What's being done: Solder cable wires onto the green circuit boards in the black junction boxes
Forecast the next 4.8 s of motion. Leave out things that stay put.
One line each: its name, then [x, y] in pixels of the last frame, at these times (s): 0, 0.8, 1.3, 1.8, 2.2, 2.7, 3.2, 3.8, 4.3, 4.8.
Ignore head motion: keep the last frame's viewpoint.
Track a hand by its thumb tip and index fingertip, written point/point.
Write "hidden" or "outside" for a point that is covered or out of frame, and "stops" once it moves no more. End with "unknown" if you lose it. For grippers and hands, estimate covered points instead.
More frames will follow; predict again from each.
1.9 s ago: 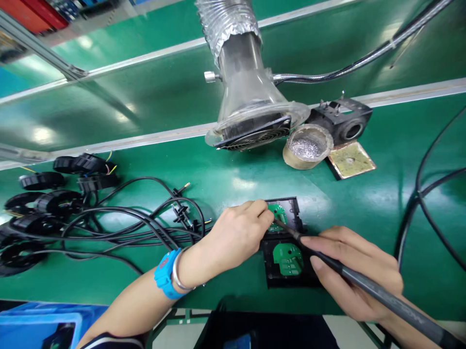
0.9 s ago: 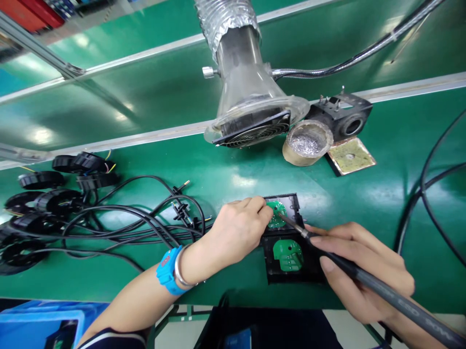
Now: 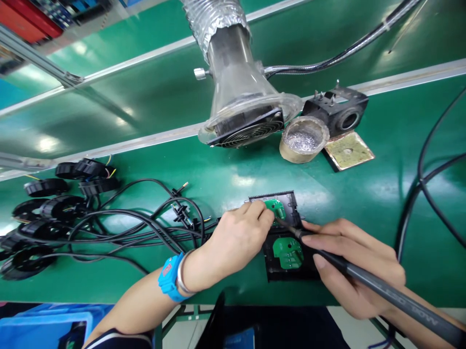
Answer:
soldering iron: [357, 273] [351, 273] [370, 280] [324, 251] [322, 251] [401, 257] [357, 249] [347, 249] [349, 244] [372, 244]
black cable with round cap: [175, 229] [175, 229] [174, 231] [173, 234] [172, 240] [163, 237] [161, 234] [165, 232] stops
left hand: [261, 221]/[263, 223] [261, 222]/[263, 224] [260, 220]/[262, 223] [265, 220]/[264, 224] [272, 222]/[269, 224] [270, 215]/[269, 219] [267, 214]/[269, 221] stops
right hand: [324, 253]/[307, 242] [319, 253]/[301, 244] [335, 261]/[319, 251] [303, 233]/[293, 224] [300, 233]/[292, 220] [365, 249]/[348, 238] [328, 240]/[307, 246] [326, 238]/[303, 251] [326, 234]/[306, 248] [353, 236]/[332, 252]

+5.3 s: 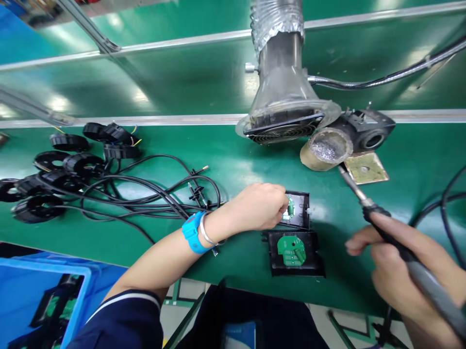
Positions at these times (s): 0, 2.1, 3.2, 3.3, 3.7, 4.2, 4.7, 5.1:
soldering iron: [408, 257] [342, 255] [389, 331] [396, 340] [384, 324] [374, 329] [363, 335] outside
black cable with round cap: [175, 208] [189, 265] stops
black cable with round cap: hidden hidden [129, 238] [122, 246] [130, 237] [133, 240] [135, 233] [140, 224]
right hand: [370, 242]/[371, 216] [299, 244]/[312, 219] [323, 284]/[358, 283] [329, 291]/[365, 293] [323, 281]/[357, 278] [315, 283]/[345, 282] [311, 289]/[338, 291] [316, 315]/[325, 314]

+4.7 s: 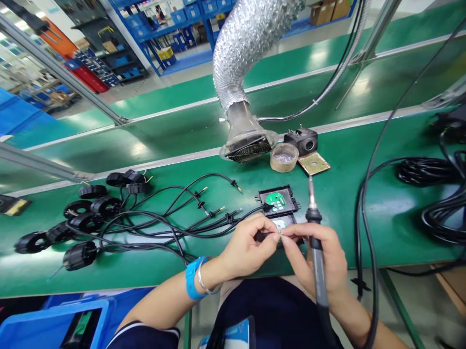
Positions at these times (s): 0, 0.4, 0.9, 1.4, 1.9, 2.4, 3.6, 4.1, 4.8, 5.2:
soldering iron: [317, 256] [317, 267] [315, 250] [309, 249] [306, 249] [324, 254] [324, 267] [323, 275] [336, 272] [332, 270]
black cable with round cap: [165, 222] [166, 222] [173, 221] [177, 218] [177, 217] [176, 217] [179, 216] stops
left hand: [278, 235]/[275, 239] [278, 266]/[279, 264] [273, 242]/[278, 239] [273, 235]/[271, 238] [271, 231]/[268, 236] [270, 228]/[269, 233] [272, 227]/[269, 234] [271, 227]/[269, 234] stops
right hand: [287, 244]/[296, 232] [293, 260]/[293, 250] [295, 239]/[292, 231] [298, 237]/[288, 228] [297, 240]/[285, 227] [312, 253]/[306, 226] [309, 262]/[297, 244] [309, 265]/[298, 248] [321, 268]/[309, 252] [318, 265]/[307, 249]

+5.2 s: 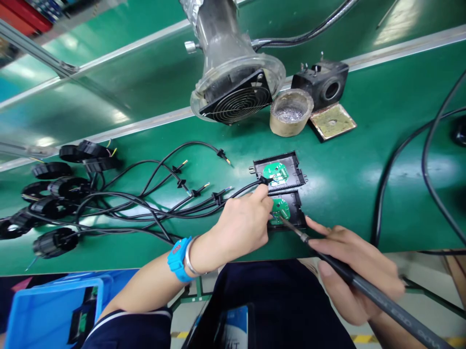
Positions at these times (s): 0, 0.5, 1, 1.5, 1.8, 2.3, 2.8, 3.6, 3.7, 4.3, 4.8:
soldering iron: [348, 275] [345, 272] [344, 272] [354, 278] [357, 276] [320, 245] [316, 245] [369, 261] [363, 259] [353, 253] [352, 251]
left hand: [266, 213]/[264, 216] [267, 216]/[266, 217] [265, 217]/[265, 217] [266, 217]/[264, 219] [266, 217]/[264, 219] [268, 217]/[267, 224] [269, 214]/[273, 217] stops
right hand: [326, 263]/[314, 245] [319, 258]/[309, 240] [320, 258]/[310, 240] [324, 262]/[314, 244] [329, 263]/[318, 244] [295, 231]/[295, 216] [293, 231]/[294, 216] [338, 251]/[318, 248] [335, 249]/[314, 247] [330, 243]/[311, 245] [330, 243]/[311, 246]

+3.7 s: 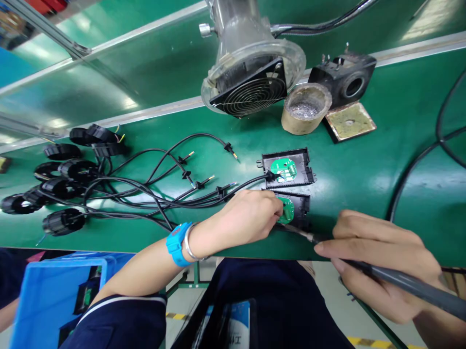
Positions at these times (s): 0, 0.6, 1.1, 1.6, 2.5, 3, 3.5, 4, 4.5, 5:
soldering iron: [371, 270] [360, 263] [360, 260] [360, 253] outside outside [422, 186] [406, 187] [328, 170] [340, 176]
black junction box with green circuit board: [286, 169] [286, 169] [286, 169] [286, 169] [286, 169] [286, 169] [286, 169] [286, 169] [293, 171] [299, 171]
black cable with round cap: [151, 196] [152, 195] [151, 194] [152, 196] [143, 202] [150, 193] stops
coiled thick black power cord: [420, 155] [420, 155] [420, 155] [420, 155] [420, 155] hidden outside outside outside outside
left hand: [276, 215]/[277, 217] [273, 214]/[275, 218] [273, 214]/[276, 218] [274, 214]/[275, 218] [295, 228]/[294, 220] [416, 300]/[439, 311] [327, 180]/[323, 206] [321, 154]/[319, 160] [283, 164]/[283, 170] [290, 163]/[296, 164]
right hand: [340, 256]/[319, 252] [335, 249]/[315, 249] [336, 249]/[315, 250] [335, 242]/[315, 246] [403, 181]/[395, 159] [449, 136]/outside [354, 179]/[389, 151] [336, 178]/[377, 159] [318, 172]/[314, 158] [323, 175]/[322, 161]

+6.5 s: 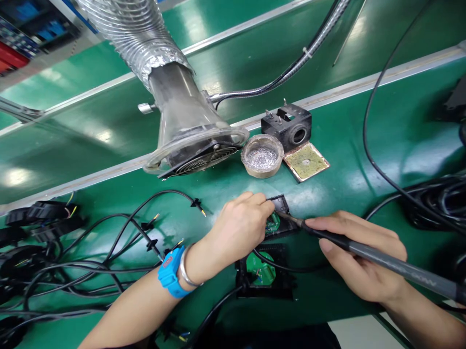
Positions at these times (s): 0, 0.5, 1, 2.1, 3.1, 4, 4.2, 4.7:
soldering iron: [353, 248] [353, 247] [350, 255] [319, 238] [316, 237] [367, 267] [357, 264] [352, 270]
coiled thick black power cord: [433, 204] [433, 203] [428, 202] [453, 205] outside [450, 204] [444, 205] [438, 207]
left hand: [264, 211]/[264, 219] [264, 211]/[268, 214] [264, 212]/[269, 212] [267, 222]/[271, 220] [264, 221]/[265, 223] [264, 215]/[271, 217] stops
right hand: [323, 239]/[308, 224] [323, 238]/[310, 222] [323, 243]/[310, 229] [296, 228]/[293, 218] [295, 230]/[295, 221] [330, 247]/[324, 223] [329, 251]/[316, 235] [327, 257]/[313, 240]

